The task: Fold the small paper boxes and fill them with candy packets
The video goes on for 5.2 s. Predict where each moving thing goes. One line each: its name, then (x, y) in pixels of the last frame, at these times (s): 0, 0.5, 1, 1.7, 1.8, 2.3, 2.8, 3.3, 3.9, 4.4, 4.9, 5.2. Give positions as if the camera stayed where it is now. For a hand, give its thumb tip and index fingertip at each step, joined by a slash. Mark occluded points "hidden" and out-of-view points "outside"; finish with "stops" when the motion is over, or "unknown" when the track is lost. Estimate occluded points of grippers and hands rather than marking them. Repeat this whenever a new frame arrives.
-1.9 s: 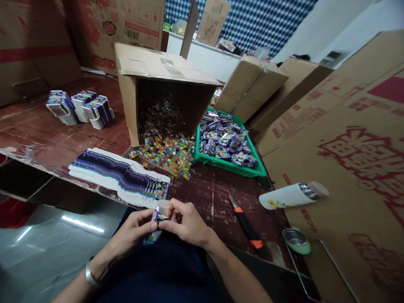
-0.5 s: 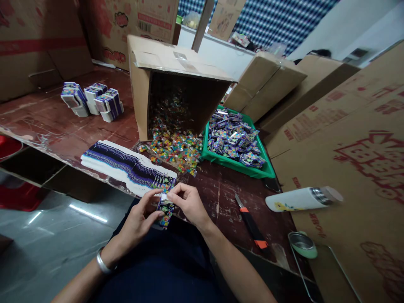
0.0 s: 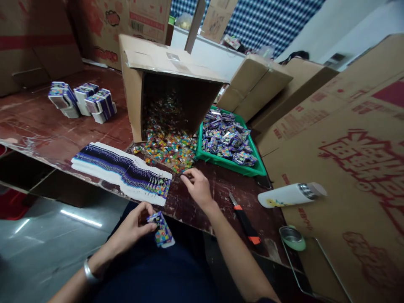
small purple paper box: (162, 230) (151, 218) (165, 209) (165, 213) (165, 213) (165, 213) (170, 190) hidden hidden hidden hidden hidden
small purple paper box: (162, 187) (162, 187) (162, 187) (162, 187) (162, 187) (162, 187) (162, 187) (162, 187) (166, 191) (159, 215) (154, 215) (159, 210)
left hand: (194, 226)/(189, 218) (186, 222)/(192, 214) (200, 216)/(201, 204) (203, 215)/(201, 204) (202, 214)/(196, 200) (199, 216)/(198, 195) (191, 201)/(187, 187) (191, 215)/(198, 207) (189, 211)/(193, 202) (193, 221)/(204, 204) (196, 211)/(196, 209) (196, 211)/(188, 192)
right hand: (218, 179)/(218, 180) (225, 175)/(223, 172) (203, 195)/(203, 187) (206, 203)/(206, 204) (206, 202)/(209, 197) (202, 198)/(207, 201) (203, 213)/(209, 178) (240, 146)/(242, 137) (212, 178)/(212, 182) (204, 209)/(201, 190) (198, 211)/(201, 208) (201, 203)/(204, 192)

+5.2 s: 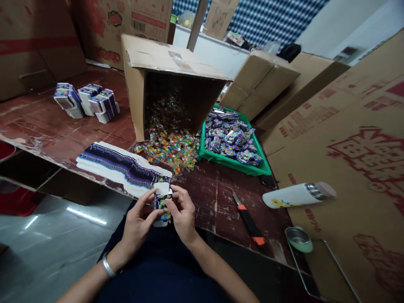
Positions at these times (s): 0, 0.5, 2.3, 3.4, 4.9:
small purple paper box: (162, 207) (162, 216) (137, 260) (160, 198) (164, 211)
left hand: (198, 209)/(191, 190) (198, 212)/(191, 202) (185, 227)/(187, 198) (193, 202)/(193, 195) (202, 209)/(197, 196)
right hand: (204, 201)/(207, 190) (203, 201)/(206, 198) (201, 228)/(180, 205) (219, 173)/(217, 175) (203, 198)/(206, 197)

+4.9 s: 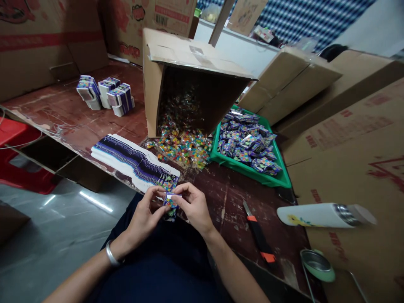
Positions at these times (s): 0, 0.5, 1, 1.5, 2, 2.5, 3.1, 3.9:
small purple paper box: (170, 183) (170, 183) (170, 183) (176, 178) (177, 180) (183, 201) (184, 193) (168, 202)
left hand: (207, 208)/(202, 195) (204, 207)/(203, 196) (197, 203)/(199, 193) (196, 205)/(202, 193) (195, 200)/(200, 193) (196, 218)/(206, 207) (204, 203)/(199, 195) (201, 205)/(198, 195)
right hand: (208, 197)/(212, 197) (203, 221)/(206, 199) (273, 128)/(299, 112) (217, 175)/(216, 171) (220, 181)/(219, 186) (198, 220)/(199, 196) (208, 197)/(208, 196) (205, 198)/(209, 197)

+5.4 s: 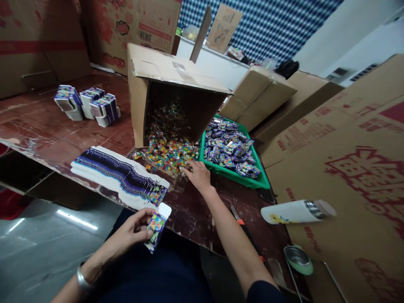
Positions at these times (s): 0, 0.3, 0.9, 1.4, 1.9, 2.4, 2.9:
small purple paper box: (157, 228) (155, 219) (159, 218) (158, 223) (156, 222) (156, 216) (236, 134)
left hand: (192, 233)/(195, 220) (192, 219)/(191, 215) (196, 221)/(198, 211) (197, 219)/(195, 211) (193, 220)/(190, 206) (190, 212)/(188, 201) (190, 223)/(196, 214)
right hand: (222, 169)/(222, 167) (223, 165)/(221, 168) (199, 202)/(193, 202) (199, 211)/(200, 212) (196, 208)/(201, 207) (189, 247)/(191, 203) (268, 137)/(283, 127)

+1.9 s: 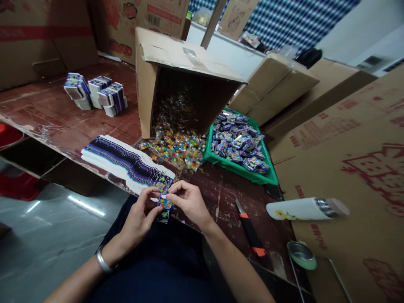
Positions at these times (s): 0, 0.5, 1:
small purple paper box: (164, 208) (164, 202) (245, 126)
left hand: (199, 208)/(197, 195) (196, 201)/(195, 190) (196, 211)/(201, 203)
right hand: (202, 197)/(207, 197) (195, 232)/(197, 192) (279, 130)/(296, 119)

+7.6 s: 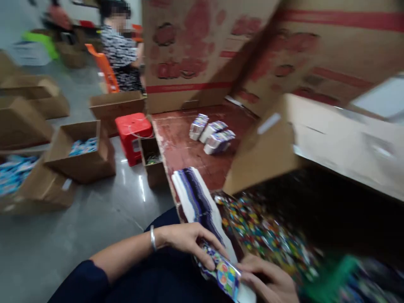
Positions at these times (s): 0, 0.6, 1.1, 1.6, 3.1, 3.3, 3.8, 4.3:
small purple paper box: (224, 274) (254, 243) (245, 233) (261, 234) (395, 249) hidden hidden hidden
small purple paper box: hidden hidden hidden hidden (284, 258) (284, 258) (257, 243) (254, 249)
clear packet of colorful candy: hidden (280, 230) (284, 219) hidden hidden hidden hidden hidden
left hand: (252, 279)/(263, 260) (288, 301)/(276, 285) (282, 280)/(272, 267) (297, 279)/(291, 253) (284, 289)/(285, 268) (263, 274)/(262, 267) (251, 262)/(253, 254) (249, 240)/(250, 233)

